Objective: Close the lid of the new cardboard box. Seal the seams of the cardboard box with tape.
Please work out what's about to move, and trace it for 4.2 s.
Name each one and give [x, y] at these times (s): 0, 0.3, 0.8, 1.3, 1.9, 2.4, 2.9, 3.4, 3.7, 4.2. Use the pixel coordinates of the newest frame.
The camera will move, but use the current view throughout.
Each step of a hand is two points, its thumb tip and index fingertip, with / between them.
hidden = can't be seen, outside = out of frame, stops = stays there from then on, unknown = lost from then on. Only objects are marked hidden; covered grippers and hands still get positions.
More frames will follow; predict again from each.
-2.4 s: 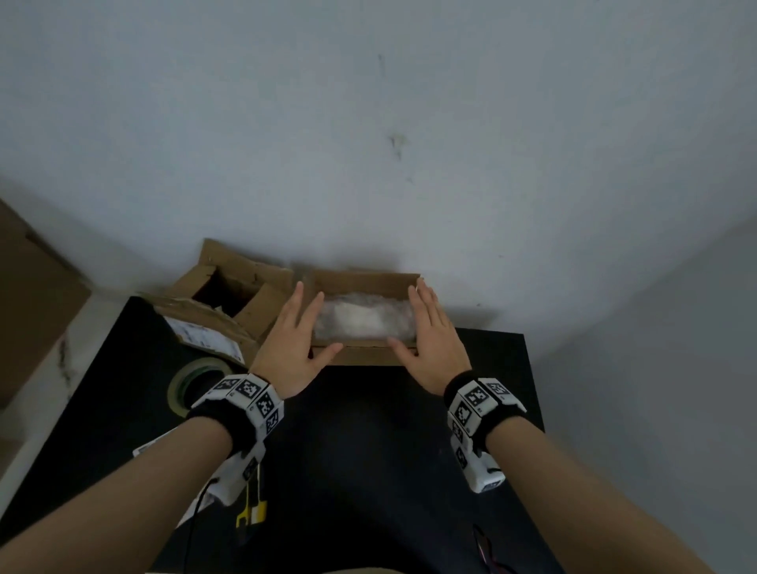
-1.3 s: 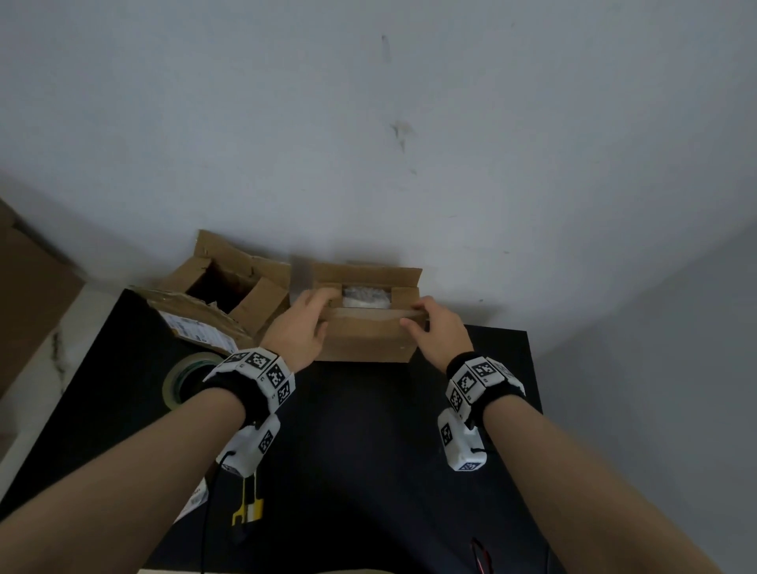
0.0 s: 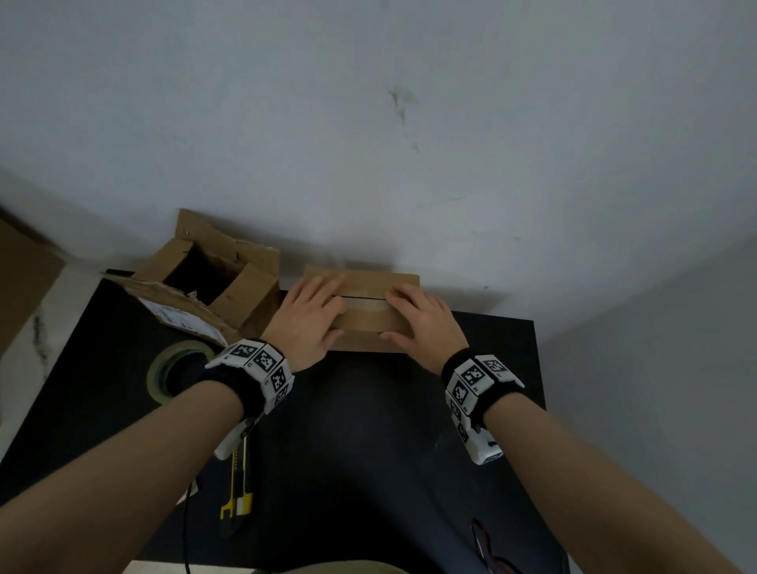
small plain cardboard box: [363, 310] [362, 309] [354, 320] [348, 381] [333, 408] stops
roll of yellowish clear tape: [181, 372] [181, 372] [181, 372] [181, 372] [181, 372] [181, 372] [181, 372] [183, 371] [180, 405] [252, 431]
left hand: [340, 335]/[341, 312] [344, 324]/[347, 288] [342, 336]/[347, 299] [323, 425]/[330, 379] [296, 463]/[303, 414] [273, 444]/[287, 400] [187, 423]/[199, 377] [171, 404]/[185, 389] [162, 434]/[178, 416] [221, 460]/[244, 425]
right hand: [382, 330]/[387, 289] [382, 328]/[389, 288] [366, 344]/[362, 288] [358, 418]/[352, 353] [333, 444]/[322, 396] [318, 445]/[320, 397] [317, 450]/[324, 399] [318, 447]/[326, 398] [315, 445]/[323, 397] [337, 443]/[322, 400]

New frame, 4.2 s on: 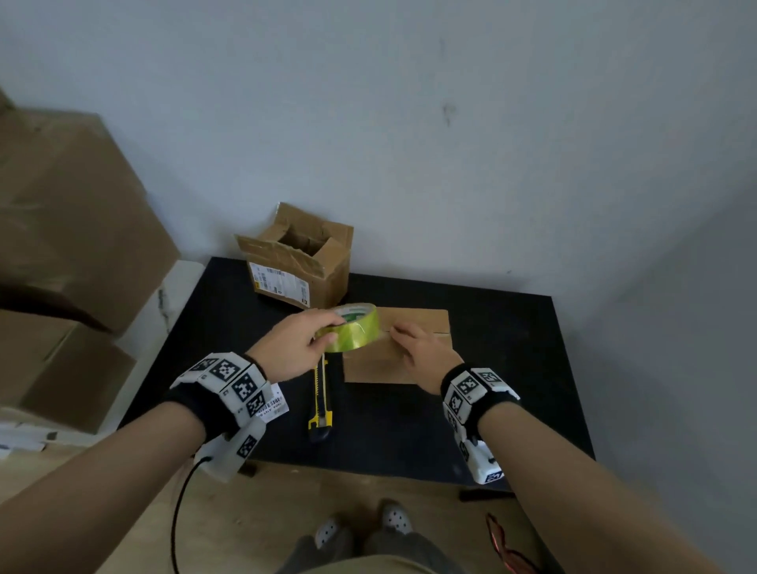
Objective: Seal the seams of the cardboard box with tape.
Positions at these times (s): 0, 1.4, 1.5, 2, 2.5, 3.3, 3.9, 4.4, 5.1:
roll of yellowish clear tape: [350, 328] [383, 337] [382, 336] [382, 344] [385, 339] [399, 330] [396, 316] [399, 312] [399, 318]
left hand: [336, 335]/[348, 318] [382, 362]/[376, 363] [380, 360]/[376, 361] [384, 374]/[375, 371] [387, 362]/[378, 364] [406, 356]/[400, 340] [375, 315]/[376, 294] [384, 316]/[382, 304] [389, 308]/[385, 292]
right hand: [405, 354]/[390, 327] [409, 325]/[402, 332] [411, 323]/[404, 329] [412, 331]/[405, 333] [416, 322]/[410, 328] [444, 321]/[451, 324] [455, 321]/[458, 322] [459, 323]/[458, 323] [468, 329]/[464, 327]

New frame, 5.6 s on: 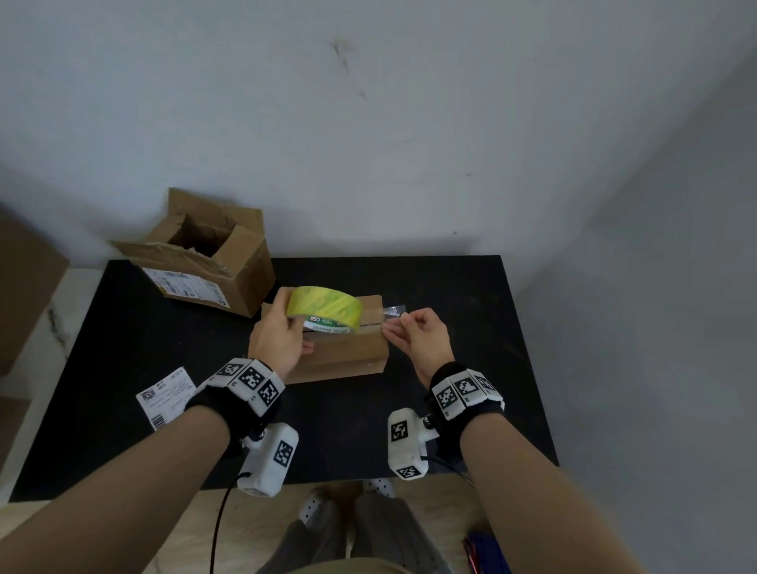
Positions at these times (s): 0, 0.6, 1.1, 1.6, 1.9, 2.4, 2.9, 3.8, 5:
roll of yellowish clear tape: [324, 310] [327, 309] [328, 307] [328, 304] [328, 304] [331, 305] [291, 311] [257, 312] [216, 323]
left hand: [301, 310]/[302, 290] [309, 305]/[306, 290] [316, 307]/[308, 293] [316, 304]/[308, 295] [315, 305]/[306, 295] [320, 305]/[307, 295] [269, 314]/[264, 307] [228, 313]/[228, 300] [221, 338]/[207, 316]
right hand: [405, 315]/[401, 313] [394, 321]/[392, 326] [372, 312]/[371, 314] [360, 364]/[364, 290] [354, 363]/[367, 288] [343, 361]/[361, 288] [339, 360]/[361, 288] [315, 365]/[330, 290] [318, 361]/[336, 308]

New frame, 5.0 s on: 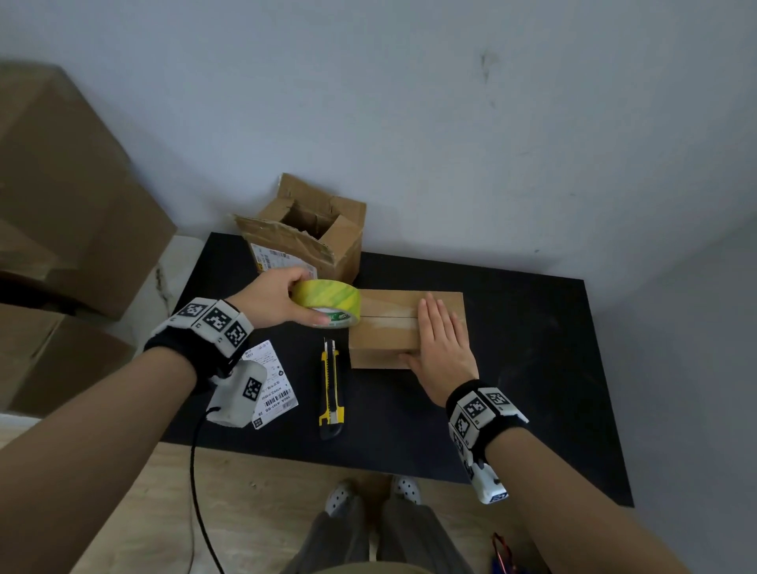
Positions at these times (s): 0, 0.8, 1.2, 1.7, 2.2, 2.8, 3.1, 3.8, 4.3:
small plain cardboard box: [407, 329] [407, 329] [407, 329] [407, 329] [407, 329] [400, 325] [398, 325] [423, 308] [412, 311]
roll of yellowish clear tape: [325, 304] [294, 305] [291, 305] [289, 305] [290, 307] [299, 317] [304, 323] [306, 344] [310, 337]
left hand: [329, 319]/[318, 296] [312, 293]/[295, 298] [310, 294]/[294, 298] [309, 294]/[295, 298] [308, 295]/[293, 299] [319, 304]/[303, 310] [326, 308]/[309, 319] [332, 331]/[327, 328] [335, 327]/[343, 315]
right hand: [402, 356]/[425, 308] [389, 350]/[403, 302] [368, 348]/[385, 301] [327, 348]/[344, 286] [329, 346]/[342, 290] [373, 351]/[387, 299] [347, 344]/[360, 291] [378, 346]/[361, 308] [335, 373]/[339, 369]

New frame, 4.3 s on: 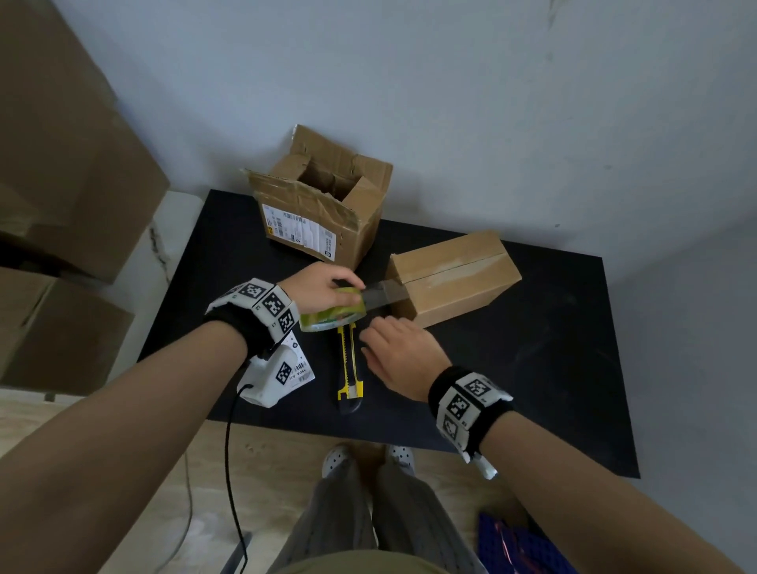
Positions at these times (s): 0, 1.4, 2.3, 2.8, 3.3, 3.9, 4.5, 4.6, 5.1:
roll of yellowish clear tape: [332, 310] [341, 332] [356, 324] [366, 326] [347, 333] [328, 331] [331, 340] [329, 341] [340, 344]
yellow and black utility knife: [349, 367] [432, 380] [397, 320] [397, 331] [413, 362] [385, 365] [400, 371] stops
left hand: [361, 300]/[368, 287] [371, 305]/[364, 300] [378, 294]/[366, 301] [385, 301]/[376, 306] [364, 300]/[357, 307] [339, 314]/[341, 308] [342, 320]/[343, 317] [340, 320]/[341, 317] [351, 325]/[353, 322]
right hand: [362, 349]/[365, 344] [419, 369]/[426, 357] [407, 346]/[412, 324] [419, 359]/[418, 333] [420, 383]/[423, 358] [394, 378]/[397, 345] [390, 304]/[393, 269] [390, 299]/[394, 264] [423, 310]/[419, 277]

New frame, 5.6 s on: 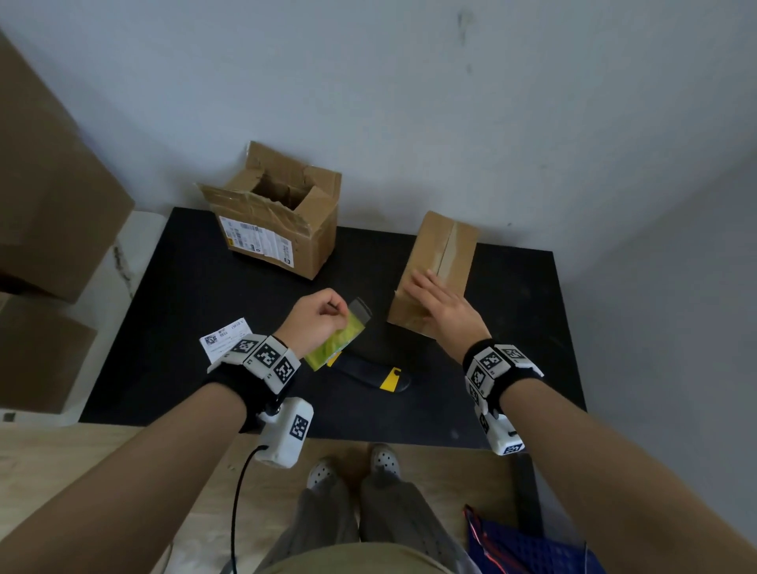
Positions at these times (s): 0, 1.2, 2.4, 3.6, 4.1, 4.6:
roll of yellowish clear tape: [335, 338] [366, 335] [363, 293] [388, 319] [389, 319] [377, 310]
left hand: [345, 321]/[347, 317] [380, 328]/[366, 335] [400, 282]/[364, 294] [426, 304]/[394, 314] [419, 296]/[405, 292] [395, 304]/[408, 293]
right hand: [428, 318]/[409, 277] [431, 318]/[429, 315] [465, 308]/[467, 313] [492, 313]/[514, 314] [452, 315]/[448, 289] [432, 337]/[425, 294]

